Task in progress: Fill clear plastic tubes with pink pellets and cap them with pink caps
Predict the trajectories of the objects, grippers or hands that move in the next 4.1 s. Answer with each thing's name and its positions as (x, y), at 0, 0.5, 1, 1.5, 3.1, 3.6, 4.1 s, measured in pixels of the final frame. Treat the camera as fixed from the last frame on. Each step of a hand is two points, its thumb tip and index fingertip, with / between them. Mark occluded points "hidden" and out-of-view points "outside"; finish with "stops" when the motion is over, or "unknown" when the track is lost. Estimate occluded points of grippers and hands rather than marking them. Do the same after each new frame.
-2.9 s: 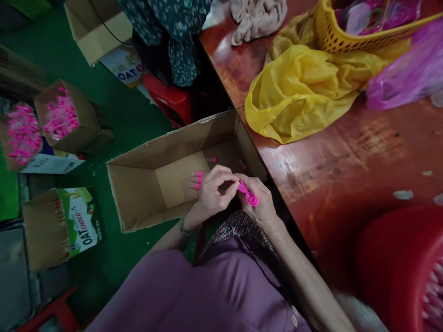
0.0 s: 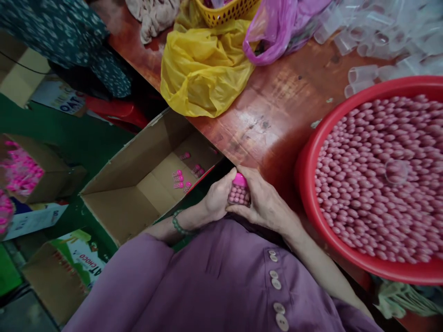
clear tube of pink pellets: (238, 195) (248, 194) (257, 195) hidden (187, 161) hidden hidden
pink plastic cap: (240, 181) (253, 180) (263, 183) (256, 188) (192, 159) hidden hidden
clear tube of pink pellets: (397, 172) (397, 172) (397, 172) (397, 172) (397, 172) (410, 174) (421, 174)
left hand: (238, 166)/(247, 189) (238, 157)/(259, 193) (256, 154)/(261, 204) (258, 196)/(267, 178) (193, 161)/(190, 162) unknown
right hand: (228, 205)/(234, 171) (237, 208)/(252, 174) (242, 206)/(261, 174) (288, 156)/(245, 157) (243, 286)/(225, 244) (407, 183)/(407, 163) (440, 197)/(433, 179)

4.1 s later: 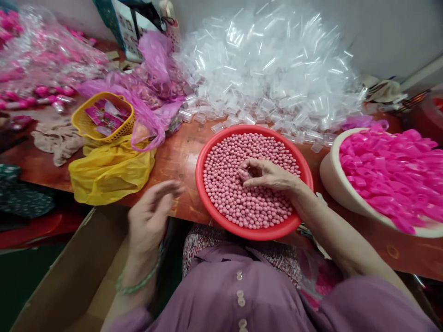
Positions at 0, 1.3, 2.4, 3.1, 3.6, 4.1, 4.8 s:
clear tube of pink pellets: (244, 173) (255, 154) (259, 164) (258, 163) (255, 159) (260, 162) (254, 159)
left hand: (172, 195)/(176, 182) (268, 163)/(263, 152) (274, 174)/(279, 161) (281, 171)/(272, 170) (249, 134)/(265, 156) (248, 133)/(270, 158) (274, 165)/(265, 160)
right hand: (245, 184)/(246, 174) (265, 192)/(266, 199) (268, 167)/(267, 158) (261, 171)/(275, 166) (296, 161)/(294, 139) unknown

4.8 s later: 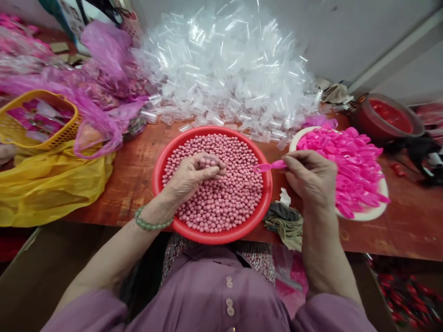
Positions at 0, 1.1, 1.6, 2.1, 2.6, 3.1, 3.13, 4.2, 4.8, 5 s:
clear tube of pink pellets: (208, 162) (208, 165) (194, 158) (207, 162) (210, 164) (208, 162) (208, 162) (216, 167) (212, 167) (210, 166)
pink plastic cap: (274, 165) (220, 167) (223, 155) (224, 155) (216, 148) (210, 149) (209, 149) (217, 152) (213, 153) (212, 153)
left hand: (222, 169)/(218, 163) (223, 169)/(222, 162) (204, 151)/(205, 150) (215, 161)/(219, 153) (217, 175)/(217, 169) (217, 168)/(213, 169) (216, 166)/(213, 169) (216, 158)/(220, 168) (210, 151)/(219, 167) (207, 146)/(217, 164)
right hand: (282, 157)/(284, 156) (219, 160)/(220, 156) (222, 154)/(226, 147) (226, 153)/(228, 145) (215, 147)/(219, 141) (208, 151)/(212, 144) (208, 151)/(212, 144) (216, 151)/(219, 147) (204, 176)/(210, 150) (203, 181)/(207, 148)

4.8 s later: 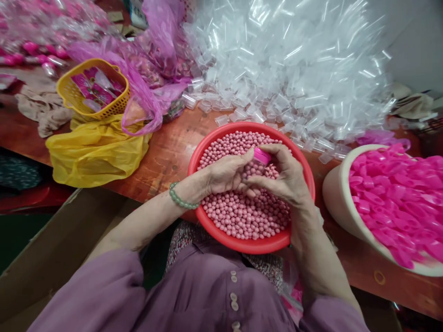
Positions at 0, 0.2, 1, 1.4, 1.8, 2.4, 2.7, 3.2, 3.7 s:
clear tube of pink pellets: (255, 170) (252, 168) (257, 165) (257, 170) (257, 169) (257, 169) (257, 174) (246, 173) (245, 179)
pink plastic cap: (262, 156) (259, 155) (263, 157) (263, 162) (263, 160) (262, 154) (262, 159) (250, 159) (247, 165)
left hand: (255, 151)/(263, 172) (255, 146)/(262, 168) (267, 170)/(264, 174) (268, 174)/(267, 176) (266, 172)/(263, 178) (268, 164)/(260, 170) (268, 164)/(262, 172) (252, 142)/(262, 155) (248, 154)/(245, 166)
right hand: (246, 179)/(257, 150) (240, 182)/(254, 147) (262, 158)/(266, 153) (262, 164)/(269, 158) (262, 161)/(267, 157) (245, 175)/(261, 142) (245, 175)/(258, 145) (236, 179)/(249, 144) (235, 182)/(242, 153)

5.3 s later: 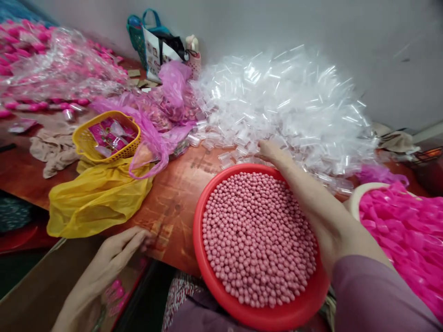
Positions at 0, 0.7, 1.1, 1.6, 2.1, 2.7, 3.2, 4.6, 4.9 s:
clear plastic tube: hidden (275, 199) (267, 201) hidden hidden (265, 224) (270, 222) (266, 221) (266, 221)
clear plastic tube: hidden hidden hidden (215, 183) (226, 201) (237, 213) (246, 223) (256, 214) (268, 211)
left hand: (151, 232)/(148, 246) (232, 162)/(229, 163) unknown

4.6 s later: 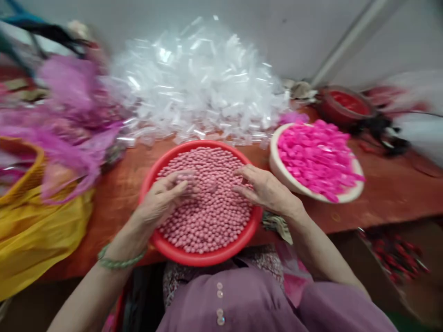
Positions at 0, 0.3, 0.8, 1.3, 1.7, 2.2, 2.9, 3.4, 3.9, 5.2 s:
clear plastic tube: (186, 180) (195, 174) (193, 178) (184, 182) (187, 186) (188, 188) (189, 186) (195, 192) (191, 196) (190, 192)
pink plastic cap: hidden hidden hidden hidden (222, 190) (207, 189) (207, 186) (205, 182) (197, 185) (188, 184)
left hand: (194, 182)/(196, 173) (203, 178)/(200, 172) (207, 189)/(203, 172) (193, 197)/(196, 175) (198, 199)/(199, 178) (206, 196)/(201, 183) (205, 187)/(203, 183) (209, 193)/(193, 202) (215, 200)/(196, 207) (208, 199)/(202, 203)
right hand: (238, 186)/(235, 177) (312, 161)/(306, 163) (303, 177)/(313, 179) unknown

